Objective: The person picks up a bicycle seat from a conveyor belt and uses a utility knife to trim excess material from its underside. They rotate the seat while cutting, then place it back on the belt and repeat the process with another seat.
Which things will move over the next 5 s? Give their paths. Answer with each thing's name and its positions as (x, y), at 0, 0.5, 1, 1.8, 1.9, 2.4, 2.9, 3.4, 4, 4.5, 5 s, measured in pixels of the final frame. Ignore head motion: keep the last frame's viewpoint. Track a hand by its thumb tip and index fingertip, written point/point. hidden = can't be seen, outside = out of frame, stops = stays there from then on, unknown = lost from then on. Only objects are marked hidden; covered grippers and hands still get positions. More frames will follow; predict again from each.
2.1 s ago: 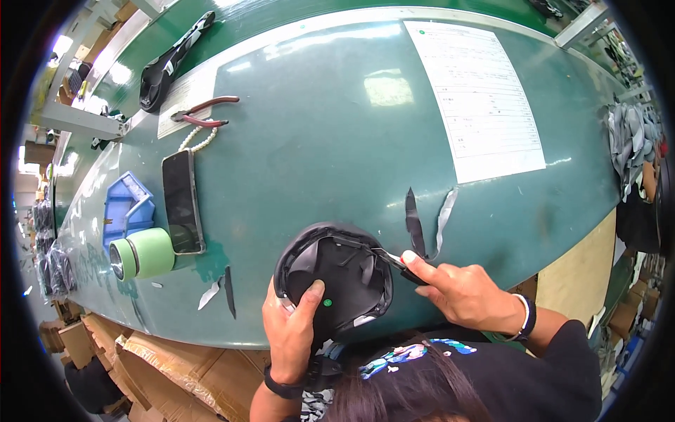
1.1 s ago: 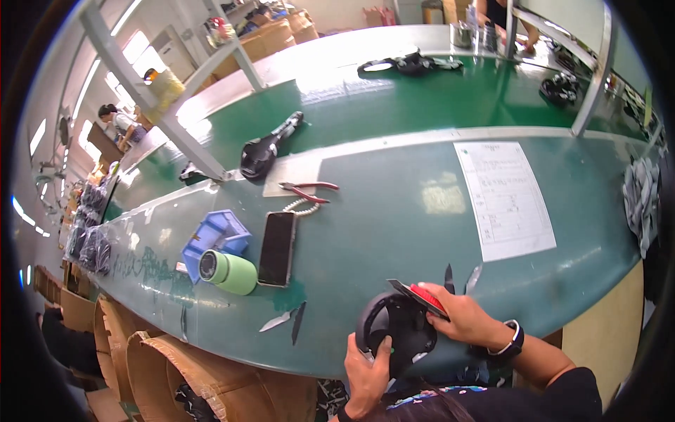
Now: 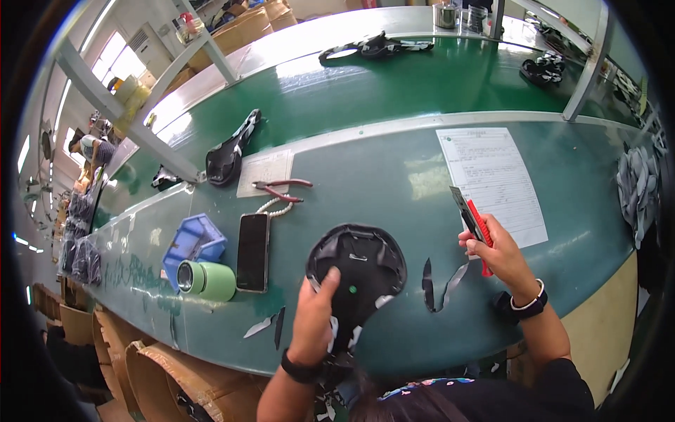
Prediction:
red utility knife: (475, 227) (455, 205) (386, 60) (425, 93) (463, 107) (348, 88) (365, 93) (425, 341) (451, 296) (420, 278) (445, 284)
black and white bicycle seat: (354, 280) (248, 140) stops
black and white bicycle seat: (388, 47) (388, 47) (363, 51) (383, 97) (419, 120) (455, 158) stops
black and white bicycle seat: (353, 49) (353, 49) (353, 49) (353, 49) (353, 49) (353, 49) (322, 103) (397, 265) (373, 315) (375, 308) (374, 304)
left hand: (333, 268)/(337, 257) (338, 175)/(346, 179) (366, 202)/(368, 206) (364, 192)/(367, 198) (363, 189)/(367, 195) (360, 188)/(364, 194) (347, 179)/(354, 180) (376, 246)/(372, 237) (344, 293)/(337, 287) (357, 282)/(349, 277) (355, 283)/(350, 281)
right hand: (469, 246)/(465, 227) (453, 221)/(447, 207) (373, 54)/(379, 55) (418, 96)/(422, 103) (452, 114)/(456, 121) (334, 90)/(340, 90) (351, 102)/(352, 102) (433, 337)/(420, 323) (454, 305)/(429, 291) (441, 280)/(396, 283) (467, 291)/(423, 286)

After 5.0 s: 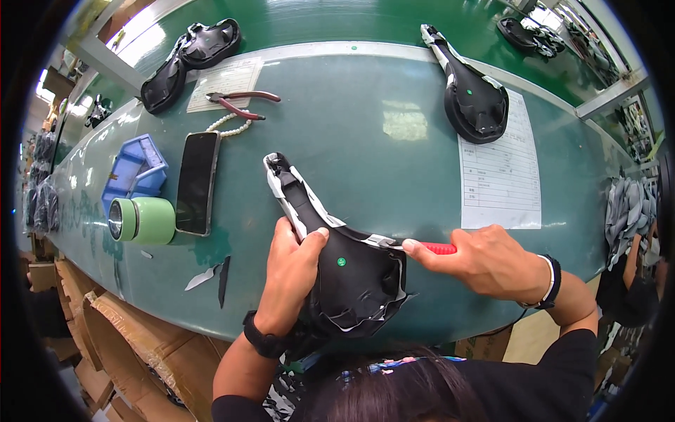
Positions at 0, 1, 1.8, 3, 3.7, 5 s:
red utility knife: (432, 249) (376, 244) (336, 236) (432, 255) (430, 275) (432, 275)
black and white bicycle seat: (347, 270) (348, 286) (335, 293) (349, 289) (354, 288) (361, 254)
left hand: (319, 228)/(313, 223) (312, 252)/(302, 238) (326, 259)/(325, 242) (358, 265)/(351, 269) (357, 285)/(354, 289) (367, 231)/(361, 218)
right hand: (455, 261)/(407, 247) (388, 263)/(370, 225) (348, 258)/(343, 218) (430, 267)/(409, 248) (425, 290)/(401, 267) (437, 291)/(433, 256)

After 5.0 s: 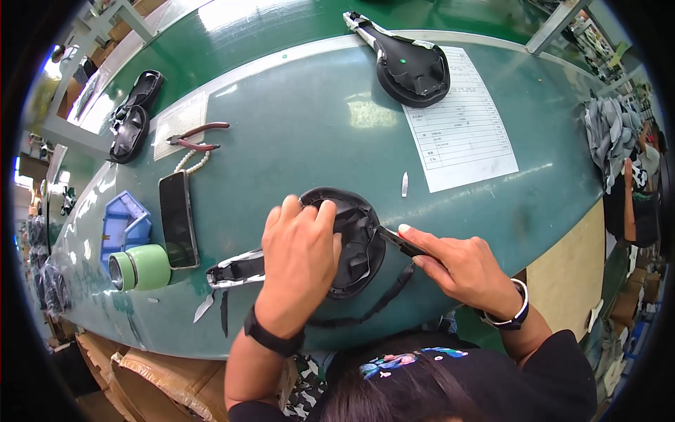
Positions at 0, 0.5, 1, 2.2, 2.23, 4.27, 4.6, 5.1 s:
red utility knife: (411, 248) (406, 244) (399, 270) (415, 233) (416, 234) (364, 234) (475, 131) outside
black and white bicycle seat: (332, 247) (327, 251) (327, 242) (339, 283) (342, 281) (329, 273) (242, 171) (150, 83)
black and grey trim strip: hidden hidden (359, 198) (324, 202) (325, 198) (179, 264) stops
left hand: (334, 223)/(322, 213) (351, 217)/(355, 209) (343, 184)/(338, 178) (316, 145)/(314, 161) (314, 141)/(310, 155) (245, 274)/(231, 265) (169, 188)/(197, 174) (288, 131)/(294, 139)
right hand: (421, 262)/(406, 230) (414, 255)/(400, 223) (395, 277)/(397, 239) (409, 242)/(377, 220) (412, 246)/(381, 223) (360, 267)/(367, 233) (446, 156)/(451, 134) (311, 1)/outside

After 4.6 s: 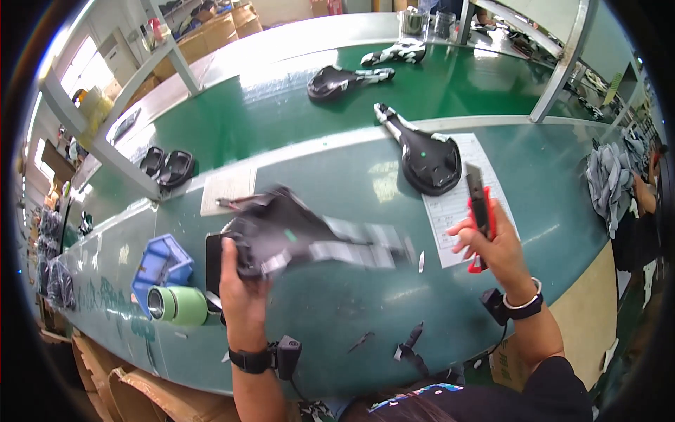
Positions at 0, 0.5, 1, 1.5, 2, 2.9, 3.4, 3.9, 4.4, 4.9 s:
red utility knife: (481, 214) (369, 89) (329, 95) (410, 229) (427, 300) (443, 303) (406, 273) (401, 285) (415, 313) (426, 357)
black and white bicycle seat: (290, 236) (215, 142) stops
black and white bicycle seat: (337, 82) (337, 82) (315, 94) (369, 271) (362, 320) (363, 326) (369, 334) (372, 340) (366, 333) (364, 325)
dark grey trim strip: hidden hidden hidden hidden hidden hidden hidden (390, 306) (377, 314) (333, 301)
left hand: (230, 240)/(256, 234) (333, 209)/(337, 215) (341, 209)/(344, 216) (322, 242)/(316, 230) (372, 324)/(347, 280) (384, 326)/(365, 289) (377, 326)/(354, 299) (386, 316)/(384, 296) (380, 310)/(382, 302) (365, 293)/(361, 282)
right hand: (458, 235)/(463, 217) (357, 96)/(358, 87) (317, 94)/(321, 93) (406, 256)/(395, 235) (439, 309)/(417, 290) (432, 324)/(430, 285) (401, 297)/(401, 263) (396, 311)/(397, 274) (424, 329)/(405, 299) (428, 369)/(427, 334)

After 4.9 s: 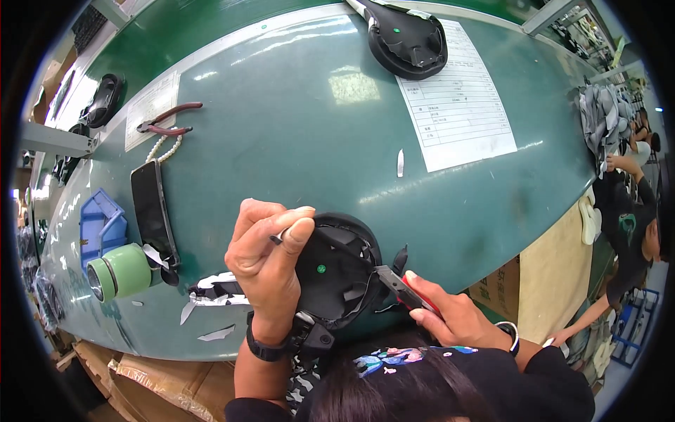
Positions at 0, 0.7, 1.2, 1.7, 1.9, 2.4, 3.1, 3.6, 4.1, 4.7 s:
red utility knife: (412, 298) (394, 260) (393, 303) (415, 230) (396, 223) (400, 206) (380, 204) (403, 193) (378, 218) (388, 201)
black and white bicycle seat: (327, 270) (307, 229) (305, 226) (304, 225) (302, 226) (296, 224) (292, 222) (283, 190) (287, 193) (286, 196)
dark grey trim strip: (281, 236) (336, 180) (300, 175) (299, 170) (296, 169) (227, 168) (176, 196) stops
left hand: (323, 221)/(315, 206) (332, 183)/(309, 191) (300, 163)/(285, 185) (292, 159)/(281, 178) (292, 159)/(282, 179) (228, 157)/(260, 184) (265, 216)/(255, 229) (326, 264)/(338, 273) (291, 246)/(277, 216) (295, 240)/(280, 215)
right hand: (415, 311)/(411, 267) (391, 268)/(386, 228) (390, 297)/(379, 264) (426, 228)/(391, 226) (413, 223)/(368, 246) (414, 202)/(377, 237) (380, 213)/(373, 201) (407, 216)/(391, 173) (393, 229)/(343, 214) (388, 226)/(389, 194)

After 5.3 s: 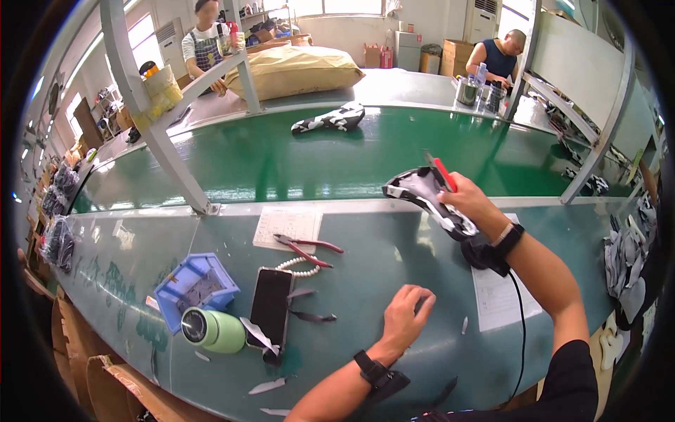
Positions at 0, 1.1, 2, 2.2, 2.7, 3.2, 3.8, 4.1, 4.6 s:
red utility knife: (444, 175) (349, 124) (474, 307) (455, 337) (470, 354) (464, 355) (468, 368) (458, 361) (443, 320)
black and white bicycle seat: (427, 198) (260, 156) stops
black and white bicycle seat: (335, 118) (324, 122) (415, 342) (402, 373) (415, 377) (413, 377) (410, 373) (402, 378) (409, 381)
left hand: (429, 298)/(425, 293) (430, 313)/(427, 312) (378, 317)/(379, 318) (360, 352)/(361, 354) (425, 378)/(411, 347) (427, 378)/(410, 350) (420, 368)/(400, 341) (412, 369)/(390, 344) (416, 369)/(387, 349)
right hand: (435, 197)/(442, 190) (338, 119)/(340, 119) (465, 310)/(460, 304) (454, 344)/(447, 332) (468, 365)/(456, 351) (473, 363)/(448, 356) (464, 380)/(470, 347) (447, 384)/(444, 363) (442, 340)/(438, 324)

